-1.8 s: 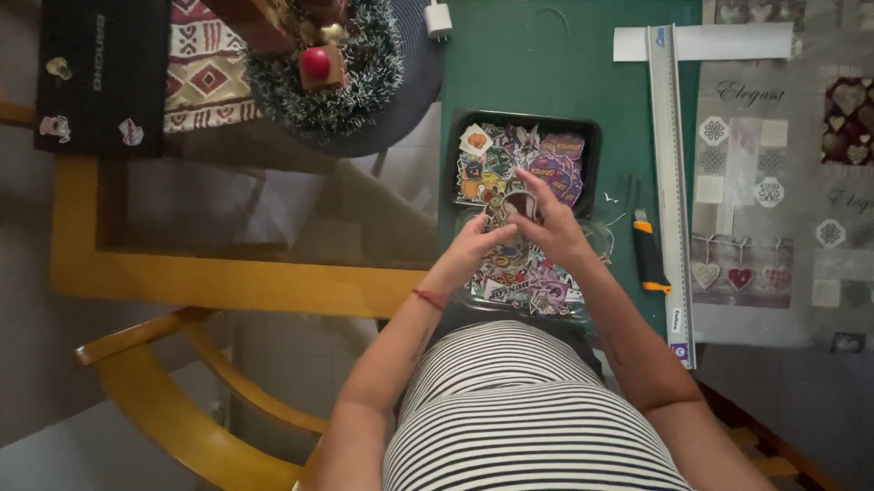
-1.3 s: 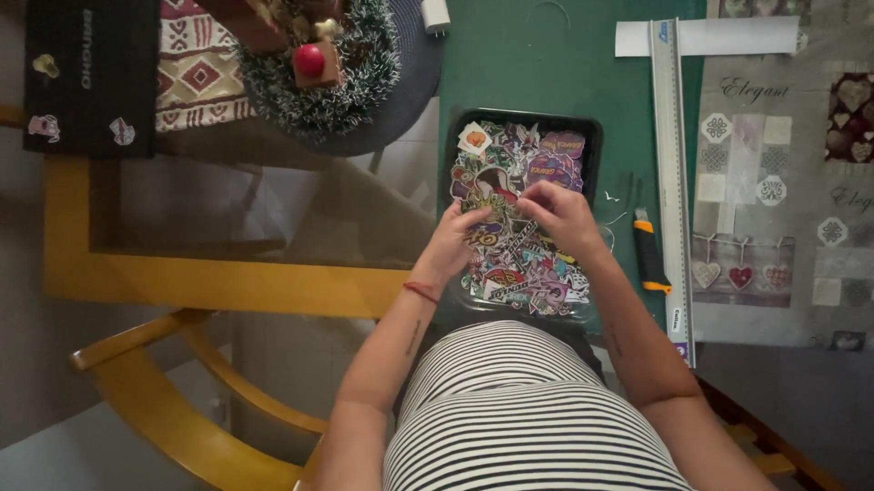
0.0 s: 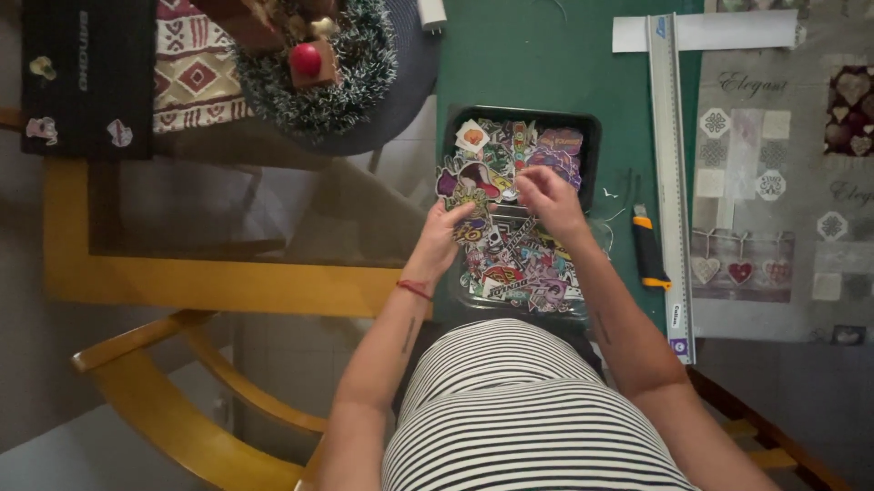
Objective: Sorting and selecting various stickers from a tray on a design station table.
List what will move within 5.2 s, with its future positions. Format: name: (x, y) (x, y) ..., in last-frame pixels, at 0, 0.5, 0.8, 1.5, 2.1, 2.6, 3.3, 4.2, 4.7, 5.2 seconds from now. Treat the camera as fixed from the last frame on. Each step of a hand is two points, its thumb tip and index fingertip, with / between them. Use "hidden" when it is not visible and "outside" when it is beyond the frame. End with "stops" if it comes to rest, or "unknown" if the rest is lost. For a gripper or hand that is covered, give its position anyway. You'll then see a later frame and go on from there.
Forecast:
bunch of stickers with green and yellow designs: (468, 202) (462, 198) (461, 198) (457, 199) (456, 204) (458, 199) (449, 200) (437, 192) (443, 191) (434, 190)
rounded brown and red sticker: (478, 179) (518, 146) (522, 139) (497, 137) (493, 137) stops
dark purple sticker: (464, 188) (470, 168) (469, 168) (466, 168) (480, 152) (505, 191) stops
yellow and blue lettered sticker: (470, 229) (464, 231) (462, 231) (461, 233) (460, 234) (466, 229) (485, 183) (475, 186) hidden hidden
green claw logo sticker: hidden (445, 186) (444, 186) (442, 186) (444, 183) (443, 179) (432, 179) (421, 179) (426, 176) (416, 176)
left hand: (473, 205)/(468, 193) (464, 209)/(458, 194) (454, 211)/(447, 199) (451, 212)/(444, 200) (468, 206)/(459, 191) (469, 205)/(460, 190) (460, 194)/(447, 187) (448, 195)/(432, 189) (456, 193)/(445, 183) (450, 193)/(436, 184)
right hand: (518, 182)/(518, 176) (528, 151)/(525, 148) (532, 137)/(532, 134) (513, 129)/(512, 112) (492, 157)/(492, 153) (486, 172)/(492, 168) (498, 166)/(496, 166) (469, 163)/(476, 156) (468, 187)/(479, 186) (487, 161)/(488, 163)

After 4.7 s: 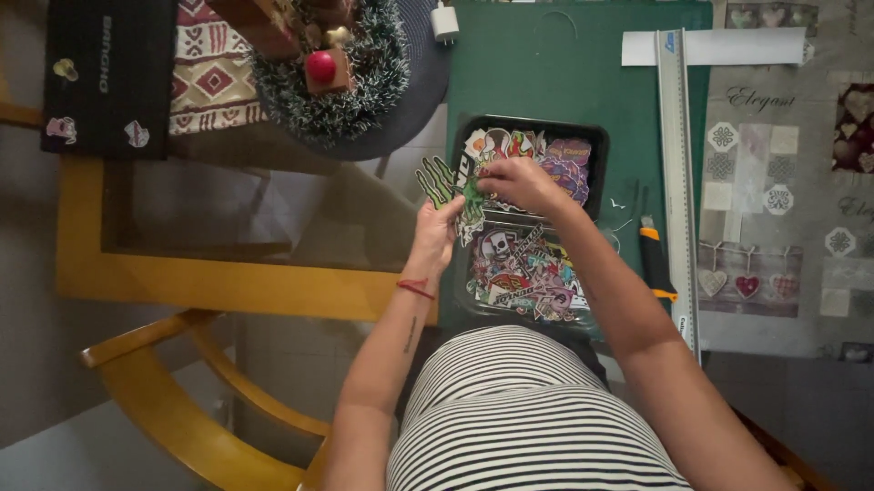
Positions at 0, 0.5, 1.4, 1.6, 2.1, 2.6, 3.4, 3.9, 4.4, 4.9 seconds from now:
bunch of stickers with green and yellow designs: (452, 195) (444, 194) (432, 193) (427, 194) (445, 196) (430, 194) (437, 210) (474, 230) (468, 202) hidden
green claw logo sticker: (436, 180) (426, 180) (413, 185) (408, 185) (429, 183) (413, 185) (424, 194) (469, 176) (488, 159) (488, 159)
left hand: (465, 197)/(454, 188) (459, 197)/(446, 188) (442, 199)/(428, 191) (441, 201)/(427, 193) (453, 199)/(442, 192) (438, 199)/(429, 193) (449, 206)/(443, 200) (482, 215)/(480, 201) (463, 192)/(460, 172) (455, 204)/(455, 188)
right hand: (477, 192)/(489, 191) (496, 166)/(498, 169) (481, 181)/(465, 145) (492, 175)/(475, 134) (471, 187)/(476, 188) (495, 185)/(500, 188) (486, 157)/(491, 144) (471, 157)/(472, 153) (476, 199)/(481, 199) (512, 179)/(508, 158)

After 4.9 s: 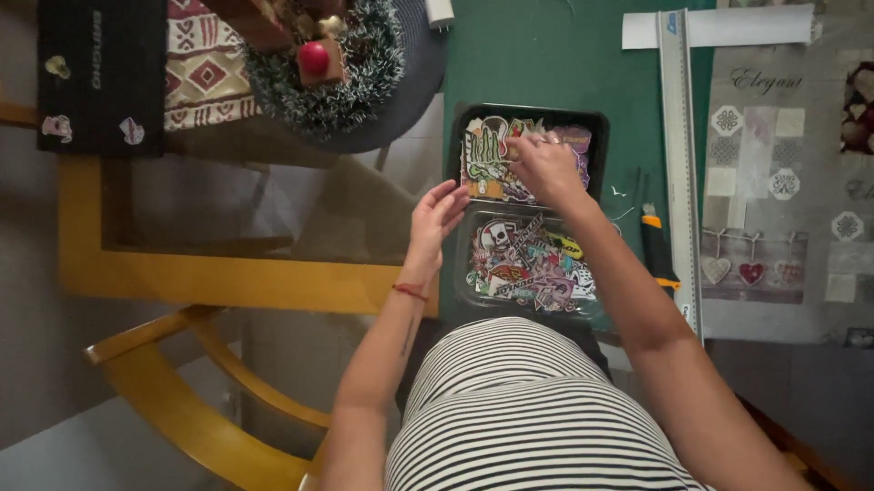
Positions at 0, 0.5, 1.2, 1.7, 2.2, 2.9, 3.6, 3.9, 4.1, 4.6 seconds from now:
bunch of stickers with red round logo: hidden hidden hidden hidden (510, 269) (512, 265) (530, 233) (552, 231) (562, 221) (493, 219)
skeleton sticker: (496, 239) (496, 239) (496, 239) (496, 239) (505, 239) (518, 240) hidden hidden hidden (513, 197)
white rectangular sticker: hidden hidden hidden hidden hidden hidden (491, 230) (515, 256) (531, 275) (531, 275)
left hand: (453, 196)/(453, 180) (470, 225)/(474, 211) (471, 233)/(475, 219) (472, 237)/(476, 222) (467, 235)/(471, 221) (475, 237)/(476, 222) (486, 246)/(482, 219) (507, 258)/(519, 242) (506, 250)/(519, 236) (510, 223)/(507, 216)
right hand: (511, 169)/(507, 148) (529, 242)/(537, 238) (522, 258)/(534, 240) (513, 274)/(521, 253) (520, 264)/(525, 249) (528, 264)/(524, 210) (558, 241)/(558, 233) (576, 229)/(570, 213) (575, 223)/(570, 206) (522, 222)/(518, 202)

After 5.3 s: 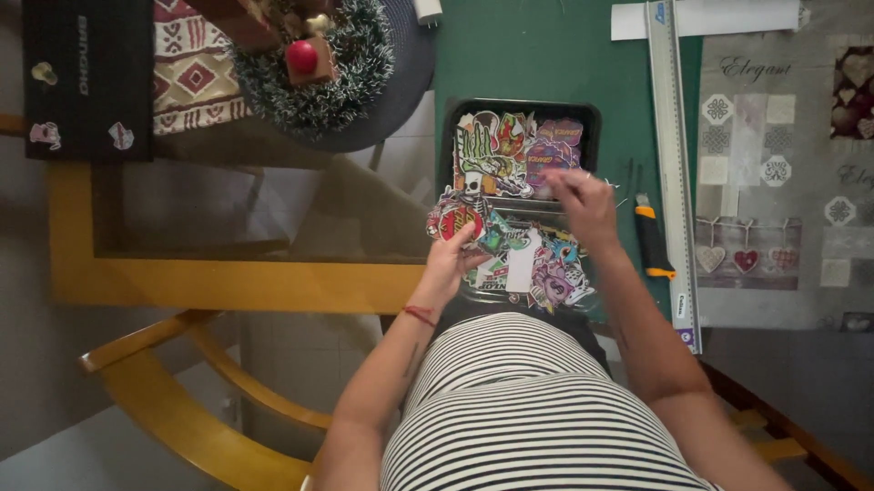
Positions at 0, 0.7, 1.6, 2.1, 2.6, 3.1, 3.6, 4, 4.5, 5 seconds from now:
bunch of stickers with red round logo: (462, 221) (458, 201) (452, 199) (451, 199) (452, 199) (454, 197) (450, 195) stops
skeleton sticker: (474, 194) (469, 169) (468, 170) (468, 172) (470, 170) (475, 170) (469, 166) stops
teal strip sticker: hidden (500, 201) (521, 144) (517, 161) (516, 151) stops
left hand: (475, 224)/(476, 223) (473, 202)/(471, 197) (464, 203)/(461, 198) (463, 205)/(460, 200) (465, 204)/(463, 199) (469, 199)/(466, 194) (466, 198)/(461, 188) (461, 202)/(457, 193) (465, 198)/(460, 190) (461, 195)/(456, 186)
right hand: (542, 183)/(540, 185) (511, 200)/(504, 201) (524, 164)/(524, 160) (524, 172)/(526, 149) (521, 159)/(519, 148) (497, 170)/(493, 184) (501, 181)/(495, 164) (532, 131)/(533, 114) (491, 173)/(486, 179) (505, 175)/(494, 153)

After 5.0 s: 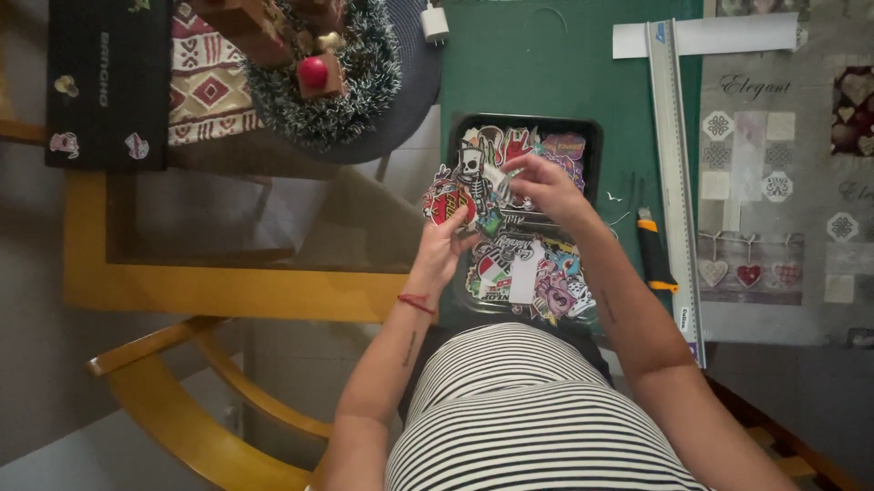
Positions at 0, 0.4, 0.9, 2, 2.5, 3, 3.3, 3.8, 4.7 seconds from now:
bunch of stickers with red round logo: (455, 203) (454, 206) (454, 208) (455, 209) (455, 210) (480, 213) (489, 221) (461, 223) (461, 216)
skeleton sticker: (472, 175) (470, 177) (472, 178) (472, 181) (474, 180) (511, 189) (519, 203) (490, 201) (488, 191)
left hand: (467, 207)/(463, 198) (466, 212)/(462, 205) (467, 210)/(462, 203) (467, 212)/(463, 206) (467, 214)/(463, 207) (495, 215)/(492, 205) (503, 227)/(501, 221) (476, 229)/(473, 225) (475, 217)/(474, 209)
right hand: (511, 188)/(500, 167) (545, 166)/(537, 148) (525, 171)/(523, 158) (521, 166)/(533, 146) (522, 181)/(523, 175) (514, 169)/(501, 177) (503, 191)/(500, 189) (514, 169)/(520, 162) (499, 193)/(493, 195)

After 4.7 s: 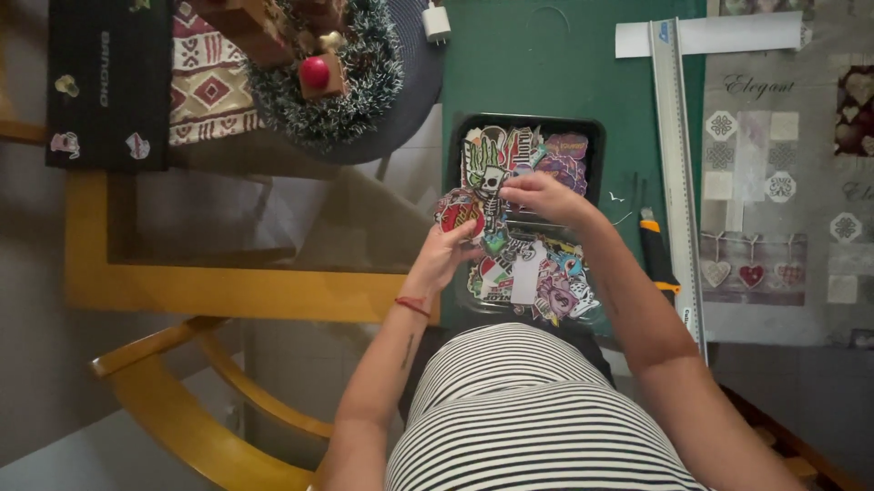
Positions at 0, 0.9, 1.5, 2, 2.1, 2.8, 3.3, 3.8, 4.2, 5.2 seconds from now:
bunch of stickers with red round logo: (464, 218) (476, 173) (429, 173) (415, 185) (416, 184) (431, 189) (428, 187) (426, 189) (458, 199) (436, 201)
skeleton sticker: (492, 192) (500, 142) (440, 135) (427, 148) (428, 146) (445, 152) (438, 150) (436, 152) (478, 165) (494, 191)
left hand: (479, 219)/(478, 211) (490, 171)/(485, 163) (440, 172)/(434, 167) (426, 186)/(423, 182) (427, 185)/(424, 180) (440, 191)/(435, 183) (438, 189)/(433, 184) (436, 192)/(431, 186) (470, 196)/(466, 189) (447, 199)/(441, 197)
right hand: (503, 194)/(497, 196) (519, 172)/(513, 157) (479, 193)/(478, 173) (488, 193)/(483, 187) (487, 192)/(480, 185) (497, 174)/(488, 183) (515, 191)/(518, 196) (497, 191)/(500, 175) (487, 175)/(494, 155) (507, 183)/(521, 179)

